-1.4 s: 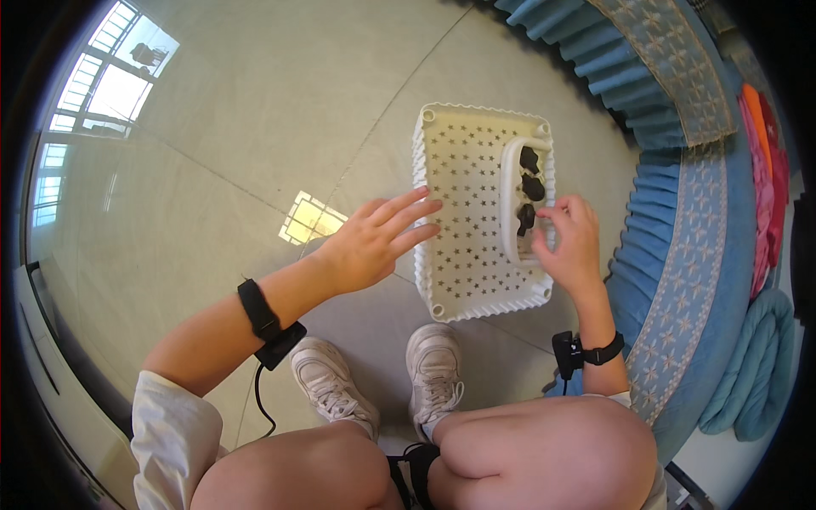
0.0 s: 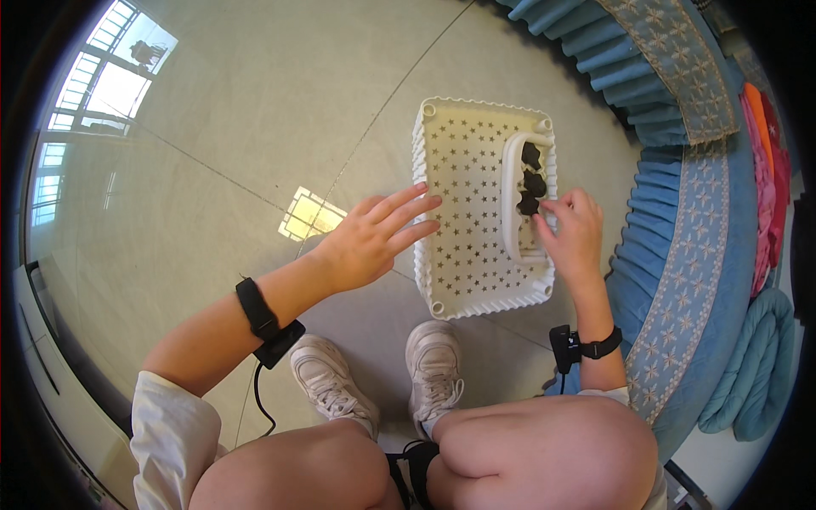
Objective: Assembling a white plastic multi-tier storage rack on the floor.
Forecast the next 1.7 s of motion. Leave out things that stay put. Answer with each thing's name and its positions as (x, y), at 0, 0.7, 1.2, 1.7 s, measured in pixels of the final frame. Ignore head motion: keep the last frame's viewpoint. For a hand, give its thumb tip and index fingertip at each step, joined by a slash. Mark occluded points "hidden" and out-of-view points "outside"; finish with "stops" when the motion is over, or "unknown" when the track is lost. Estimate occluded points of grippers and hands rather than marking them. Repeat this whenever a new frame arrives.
right hand: (541, 216)/(547, 206) (511, 257)/(527, 246) (517, 255)/(533, 252) (540, 233)/(555, 228)

